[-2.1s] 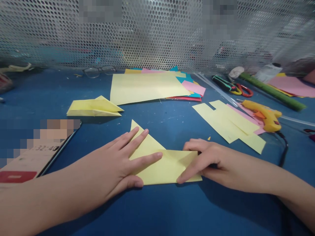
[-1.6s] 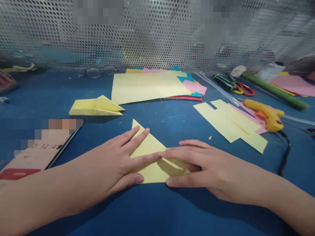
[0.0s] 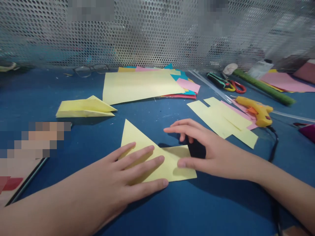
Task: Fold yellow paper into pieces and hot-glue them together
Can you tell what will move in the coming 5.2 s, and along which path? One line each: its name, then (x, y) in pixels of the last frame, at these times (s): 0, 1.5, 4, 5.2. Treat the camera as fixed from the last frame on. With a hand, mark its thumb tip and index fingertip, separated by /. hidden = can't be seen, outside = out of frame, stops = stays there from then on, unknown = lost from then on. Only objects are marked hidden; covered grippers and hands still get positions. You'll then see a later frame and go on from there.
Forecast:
yellow paper sheet with diagonal crease: (153, 157) (150, 160) (145, 169) (150, 200)
left hand: (117, 185)/(167, 183) (127, 202)/(155, 191) (111, 185)/(137, 145) (127, 179)/(133, 178)
right hand: (176, 166)/(163, 133) (190, 164)/(164, 159) (175, 169)/(158, 156) (175, 149)/(164, 150)

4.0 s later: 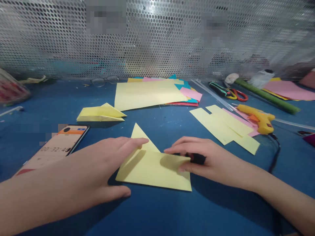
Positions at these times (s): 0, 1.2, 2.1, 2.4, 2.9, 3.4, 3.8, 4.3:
yellow paper sheet with diagonal crease: (152, 167) (156, 191) (156, 196) (155, 198) (156, 197) (155, 198) (157, 199) (162, 200)
yellow paper strip: hidden hidden hidden hidden hidden (182, 189) (186, 189) (194, 188)
left hand: (122, 180)/(145, 145) (137, 173)/(141, 173) (149, 177)/(160, 159) (150, 177)/(160, 155) (147, 178)/(164, 159) (135, 187)/(163, 164) (140, 181)/(162, 168) (153, 178)/(161, 164)
right hand: (177, 167)/(163, 155) (178, 150)/(167, 151) (176, 157)/(170, 162) (176, 157)/(168, 162) (179, 159)/(169, 163) (180, 157)/(171, 163) (177, 158)/(171, 162) (178, 153)/(167, 158)

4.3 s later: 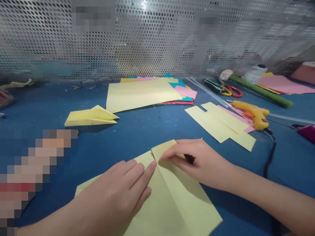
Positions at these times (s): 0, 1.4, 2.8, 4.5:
yellow paper sheet with diagonal crease: (155, 210) (159, 204) (143, 187) hidden
yellow paper strip: (190, 193) (180, 168) (189, 169) (190, 170)
left hand: (145, 186)/(154, 168) (145, 183)/(160, 164) outside/(171, 178) unknown
right hand: (172, 156)/(161, 162) (171, 153)/(162, 156) (183, 168)/(169, 160) (209, 188)/(177, 158)

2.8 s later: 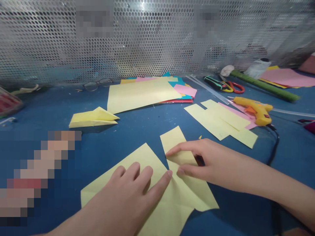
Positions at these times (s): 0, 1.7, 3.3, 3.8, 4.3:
yellow paper sheet with diagonal crease: (143, 184) hidden hidden hidden (154, 177)
yellow paper strip: (190, 167) (193, 167) (208, 122) (212, 125) (212, 125)
right hand: (181, 165)/(167, 158) (206, 184)/(175, 155) (194, 125)/(188, 119) unknown

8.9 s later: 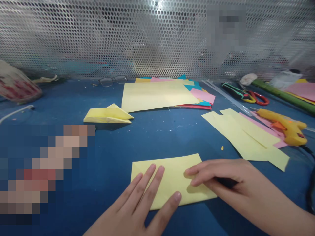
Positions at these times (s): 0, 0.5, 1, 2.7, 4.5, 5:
right hand: (202, 174)/(192, 190) (201, 175)/(187, 180) (198, 179)/(187, 180) (197, 190)/(184, 181) (180, 195)/(173, 168) (207, 194)/(179, 164)

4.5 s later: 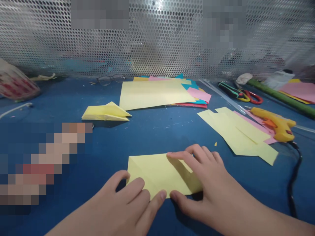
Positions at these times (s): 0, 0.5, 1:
right hand: (173, 187)/(167, 162) (198, 185)/(172, 158) (206, 177)/(180, 152)

